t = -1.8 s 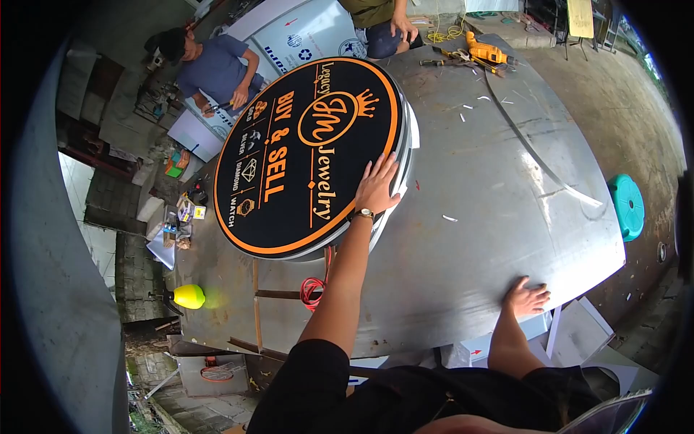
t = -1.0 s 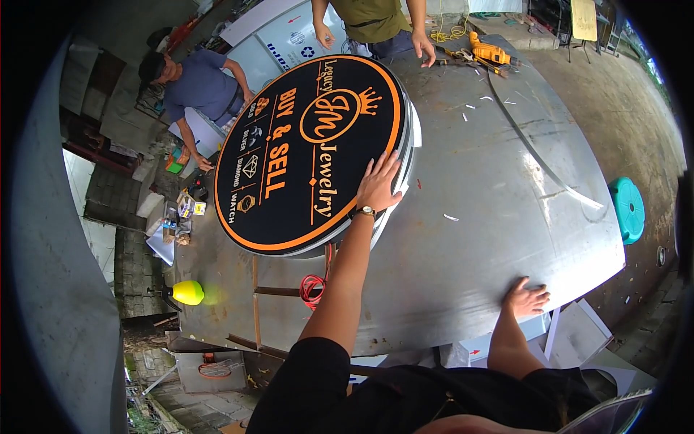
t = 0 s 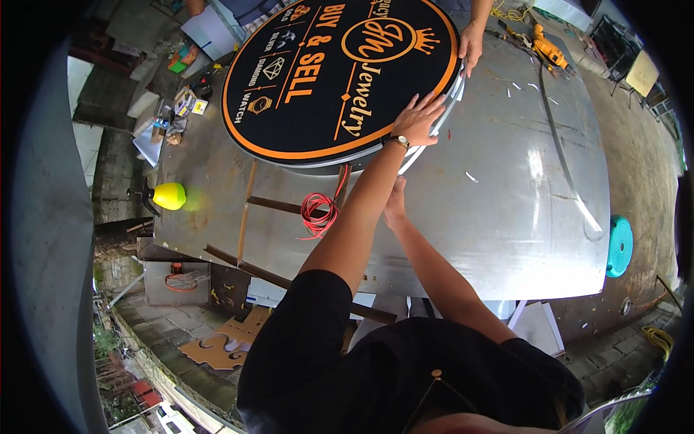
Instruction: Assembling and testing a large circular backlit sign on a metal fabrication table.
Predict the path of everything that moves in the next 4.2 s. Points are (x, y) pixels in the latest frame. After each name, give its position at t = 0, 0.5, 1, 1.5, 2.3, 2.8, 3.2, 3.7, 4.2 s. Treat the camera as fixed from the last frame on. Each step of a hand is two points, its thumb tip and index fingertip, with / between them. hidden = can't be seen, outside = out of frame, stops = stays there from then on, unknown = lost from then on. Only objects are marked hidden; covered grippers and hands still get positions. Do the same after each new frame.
thin curved silver trim strip: (418, 154) (418, 155) (425, 169) (427, 185) (371, 172) (373, 162) (381, 160) (389, 160) (436, 139)
left hand: (435, 136)/(444, 106) (309, 153)/(296, 120) (296, 264)/(280, 244) (369, 279)/(370, 258) (279, 198)/(282, 197) (245, 219)/(245, 224) (257, 231)/(252, 242) (269, 237)/(262, 247) (321, 251)/(318, 262)
right hand: (380, 179)/(386, 176) (390, 186)/(395, 177) (406, 190)/(413, 177) (423, 192)/(424, 181) (378, 158)/(379, 157) (369, 152)/(369, 156) (376, 152)/(376, 155) (385, 147)/(387, 150) (428, 123)/(431, 129)

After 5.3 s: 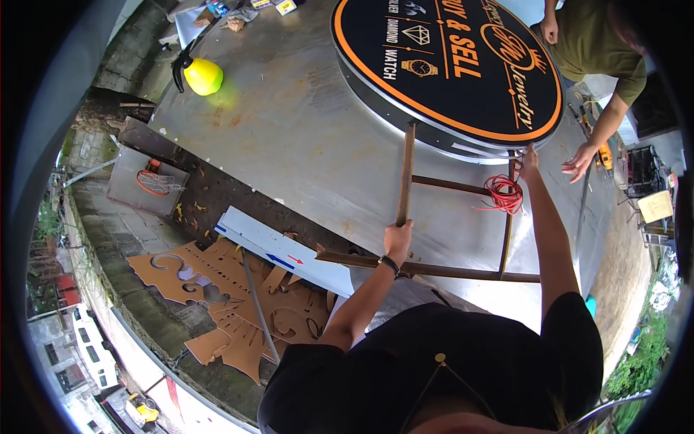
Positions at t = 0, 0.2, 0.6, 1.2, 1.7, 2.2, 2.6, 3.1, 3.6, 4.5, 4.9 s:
round black and orange sign with bracket: (451, 60) (443, 52) (454, 57) (463, 60) (478, 63) (487, 66) (489, 67) (488, 66) (471, 57) (458, 65) (454, 59)
thin curved silver trim strip: (520, 153) (512, 147) (505, 151) (499, 144) (493, 134) (492, 130) (493, 129) (493, 132) (500, 135) (590, 90) (590, 90)
left hand: (409, 221)/(405, 231) (406, 221)/(401, 229) (406, 223)/(400, 233) (403, 224)/(396, 230) (395, 221)/(386, 227) (391, 219)/(382, 225) (390, 218)/(381, 224) (391, 219)/(383, 226) (417, 227)/(408, 234) (500, 261)/(499, 259) (357, 189)/(367, 192)
right hand: (529, 141)/(522, 146) (526, 137)/(519, 143) (519, 138)/(517, 148) (516, 137)/(514, 148) (513, 134)/(510, 144) (512, 133)/(509, 142) (512, 133)/(508, 141) (514, 135)/(511, 143) (518, 130)/(519, 142) (491, 202)/(491, 199) (527, 200)/(527, 195)

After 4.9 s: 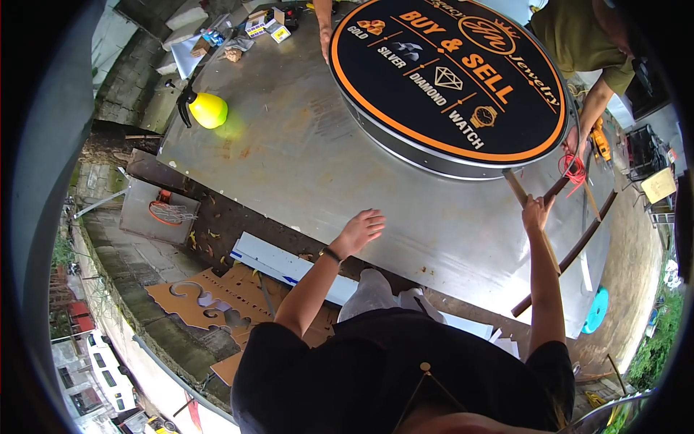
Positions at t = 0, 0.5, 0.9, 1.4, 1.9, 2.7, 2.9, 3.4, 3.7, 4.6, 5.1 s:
round black and orange sign with bracket: (450, 74) (447, 64) (452, 62) (470, 75) (471, 81) (461, 74) (461, 74) (466, 75) stops
left hand: (370, 211)/(379, 213) (331, 192)/(339, 193) (363, 156)/(368, 157) (484, 190)/(486, 169) (506, 164)/(500, 158) (484, 178)/(481, 170) (485, 186)/(483, 176) (502, 197)/(503, 185) (521, 203)/(522, 186) (508, 211)/(513, 192) (470, 260)/(480, 240)
right hand: (531, 205)/(530, 200) (542, 189)/(541, 185) (544, 180)/(543, 174) (545, 187)/(544, 175) (543, 181)/(543, 178) (541, 183)/(539, 181) (541, 183)/(539, 181) (539, 184)/(537, 183) (538, 184)/(536, 183) (537, 186)/(534, 182) (541, 196)/(545, 178)

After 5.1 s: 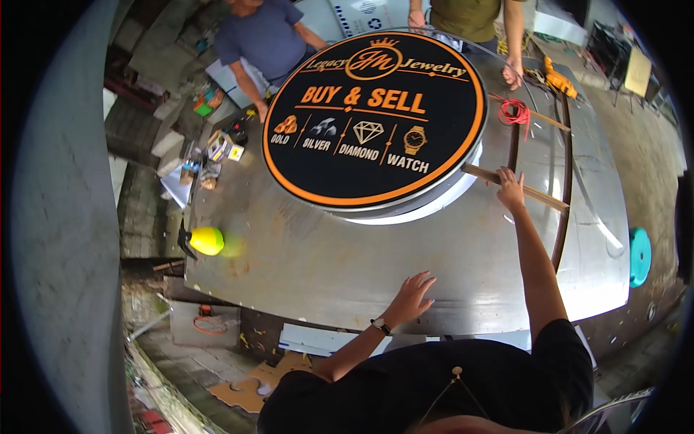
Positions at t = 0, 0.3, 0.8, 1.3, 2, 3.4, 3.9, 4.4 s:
round black and orange sign with bracket: (372, 117) (358, 125) stops
left hand: (431, 300)/(434, 278) (394, 317)/(393, 296) (364, 318)/(359, 294) (347, 295)/(320, 268) (346, 293)/(318, 268) (349, 261)/(331, 254) (356, 253)/(337, 248) (350, 253)/(333, 247)
right hand: (503, 190)/(498, 170) (489, 231)/(497, 206) (482, 292)/(503, 276) (463, 314)/(491, 306) (467, 312)/(488, 307) (244, 236)/(242, 239) (259, 198)/(253, 207) (305, 160)/(321, 143)

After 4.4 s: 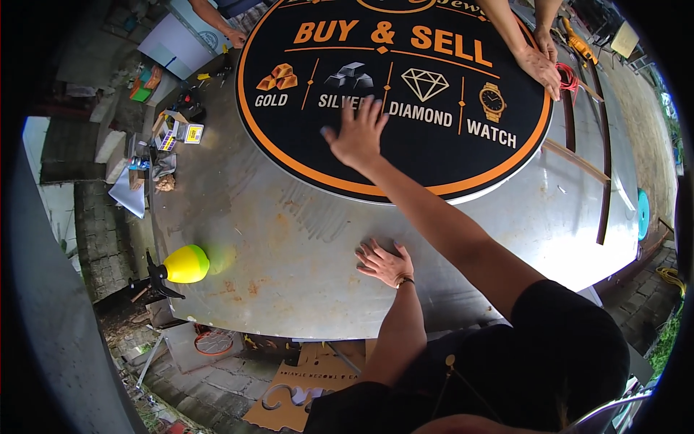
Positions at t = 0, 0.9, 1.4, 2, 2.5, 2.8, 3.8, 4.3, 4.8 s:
right hand: (326, 127)/(349, 98) (544, 235)/(558, 236) (534, 236)/(549, 234) (524, 238)/(539, 238) (514, 238)/(531, 238) (516, 235)/(533, 236) stops

